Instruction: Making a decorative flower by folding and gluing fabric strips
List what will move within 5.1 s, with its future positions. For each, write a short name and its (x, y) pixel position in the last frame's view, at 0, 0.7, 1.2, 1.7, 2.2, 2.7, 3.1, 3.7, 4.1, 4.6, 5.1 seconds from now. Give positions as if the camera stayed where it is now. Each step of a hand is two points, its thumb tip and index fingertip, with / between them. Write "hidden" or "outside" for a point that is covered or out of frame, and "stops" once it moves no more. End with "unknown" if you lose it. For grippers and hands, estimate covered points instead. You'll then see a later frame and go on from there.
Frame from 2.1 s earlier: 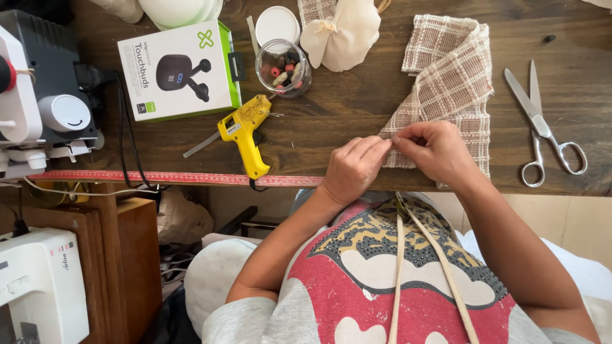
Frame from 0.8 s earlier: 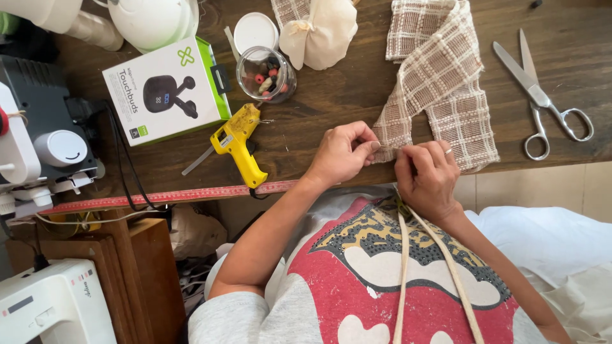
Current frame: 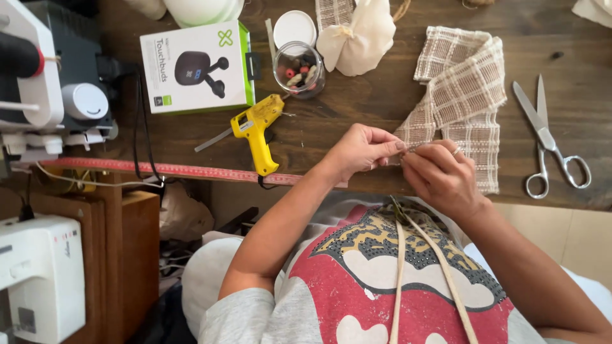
plaid fabric strip with wooden bead: (451, 94) (452, 99) (455, 101) stops
left hand: (404, 145)/(406, 144) (402, 143)/(406, 145) (402, 151)/(405, 151) (405, 165)/(407, 157) (400, 164)/(404, 158) (393, 166)/(397, 161) (395, 155)/(396, 153) (392, 153)/(392, 153) (391, 156)/(396, 148) (395, 157)/(395, 155) (393, 155)/(391, 154)
right hand: (405, 159)/(406, 161) (411, 159)/(413, 159) (410, 162)/(409, 159) (408, 154)/(410, 147) (405, 163)/(402, 158) (399, 164)/(395, 159) (399, 157)/(394, 149) (398, 154)/(397, 148) (401, 153)/(399, 149) (402, 156)/(402, 153) (402, 155)/(404, 152)

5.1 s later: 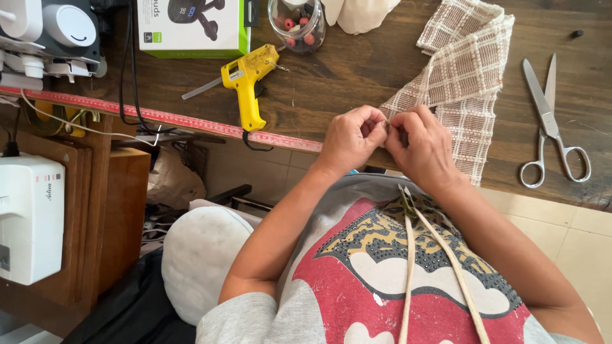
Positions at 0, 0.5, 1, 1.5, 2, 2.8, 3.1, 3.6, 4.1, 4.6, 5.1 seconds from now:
left hand: (384, 124)/(382, 124) (382, 123)/(382, 122) (382, 123)/(378, 125) (382, 131)/(380, 129) (392, 124)/(393, 125) (381, 137)/(384, 132) (385, 135)/(388, 130) (379, 102)/(377, 104) (369, 108)/(370, 104) stops
right hand: (393, 128)/(395, 124) (393, 124)/(393, 118) (404, 137)/(402, 133) (405, 143)/(409, 142) (399, 142)/(396, 142) (389, 133)/(391, 131) (385, 131)/(388, 123) (378, 106)/(386, 89) (375, 105)/(378, 102) (377, 103)/(372, 98) (375, 105)/(369, 99)

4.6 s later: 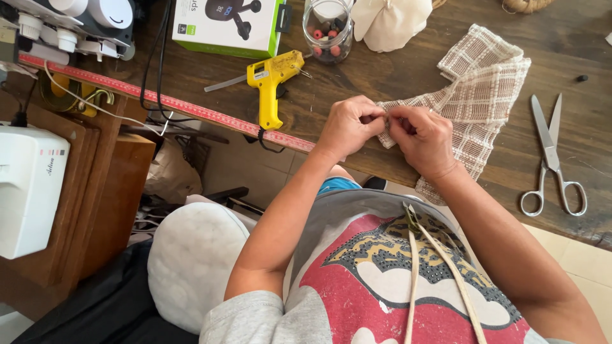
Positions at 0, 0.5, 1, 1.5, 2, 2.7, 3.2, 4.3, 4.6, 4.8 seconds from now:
left hand: (388, 120)/(389, 114) (389, 121)/(388, 117) (385, 120)/(387, 121) (385, 121)/(385, 118) (394, 115)/(395, 110) (384, 119)/(376, 124) (384, 113)/(378, 117) (388, 111)/(387, 109) (391, 116)/(390, 114) (391, 118)/(389, 117)
right hand: (393, 117)/(390, 112) (392, 119)/(388, 113) (392, 121)/(391, 115) (398, 117)/(398, 114) (402, 120)/(402, 119) (390, 125)/(393, 124) (388, 125)/(390, 122) (395, 115)/(396, 113) (399, 117)/(399, 118) (400, 121)/(401, 120)

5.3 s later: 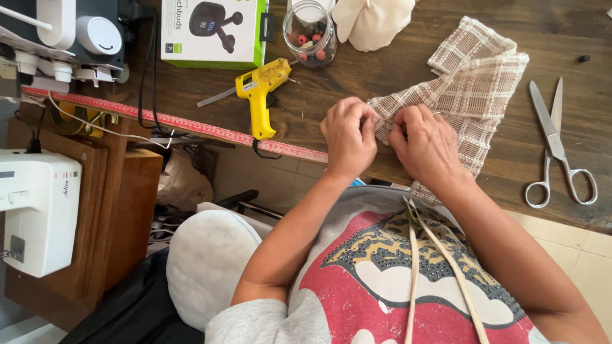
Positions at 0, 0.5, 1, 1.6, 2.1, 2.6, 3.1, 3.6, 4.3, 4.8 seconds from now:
plaid fabric strip with wooden bead: (459, 92) (458, 90) (456, 91) (459, 89) (468, 85) (470, 84) (462, 96) (459, 101) (450, 104) (547, 66)
left hand: (376, 118)/(371, 120) (380, 126)/(371, 123) (386, 134)/(375, 130) (376, 144)/(373, 120) (388, 138)/(399, 109) (411, 128)/(416, 127) (387, 106)/(389, 114) (393, 106)/(390, 112) (396, 113)/(389, 106) (499, 59)/(504, 52)
right hand: (395, 128)/(402, 125) (384, 132)/(396, 132) (387, 142)/(399, 142) (410, 150)/(414, 131) (410, 140)/(407, 124) (414, 104)/(418, 96) (377, 145)/(404, 115) (395, 133)/(400, 127) (444, 131)/(466, 91) (587, 82)/(602, 62)

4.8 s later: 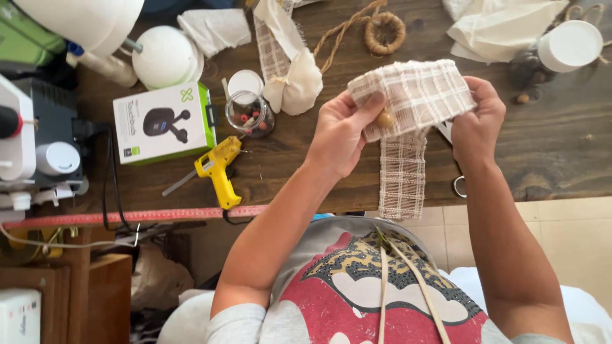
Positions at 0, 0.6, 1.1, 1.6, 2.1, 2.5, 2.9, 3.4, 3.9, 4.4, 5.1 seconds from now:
plaid fabric strip with wooden bead: (419, 94) (396, 109) (372, 143) (393, 139) (386, 139) (390, 141) (387, 144) (390, 145) (380, 142) (375, 147) (366, 149)
metal scissors: (449, 136) (449, 136) (449, 136) (449, 136) (449, 136) (449, 136) (449, 136) (462, 151) (480, 137) stops
left hand: (382, 98)/(385, 92) (375, 103)/(380, 93) (350, 139)/(357, 141) (379, 135)/(380, 125) (438, 136)/(446, 114) (579, 182)/(602, 160) unknown
right hand: (452, 97)/(453, 82) (395, 115)/(391, 103) (389, 176)/(375, 176) (401, 145)/(401, 151) (426, 135)/(423, 131) (439, 140)/(435, 132) (444, 154)/(434, 144) (466, 166)/(477, 156) (418, 163)/(412, 132) (430, 162)/(418, 157) (410, 149)/(407, 150)

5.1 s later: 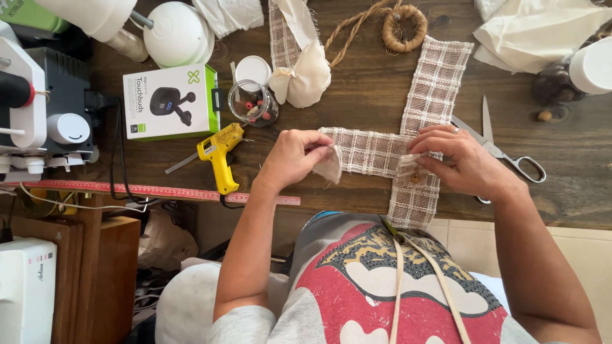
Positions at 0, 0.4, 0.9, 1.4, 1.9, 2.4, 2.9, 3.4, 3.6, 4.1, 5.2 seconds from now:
plaid fabric strip with wooden bead: (369, 153) (370, 158) (353, 154) (363, 142) (338, 142) (318, 152) (352, 127) (374, 137) (373, 142) (367, 144) (360, 156)
left hand: (327, 151)/(335, 144) (339, 167)/(338, 160) (371, 150)/(386, 149) (354, 135)/(368, 102) (370, 154)/(355, 128) (293, 146)/(284, 143) (293, 131)/(289, 132) (316, 131)/(313, 134) (324, 135)/(320, 138) (338, 144)/(328, 140) (321, 136)/(310, 133)
right hand: (414, 159)/(412, 159) (415, 152)/(409, 150) (375, 131)/(355, 122) (391, 139)/(393, 132) (372, 148)/(372, 143) (343, 146)/(343, 130) (435, 120)/(423, 118) (444, 140)/(445, 142) (443, 156)/(443, 153) (415, 169)/(415, 150) (407, 180)/(429, 166)

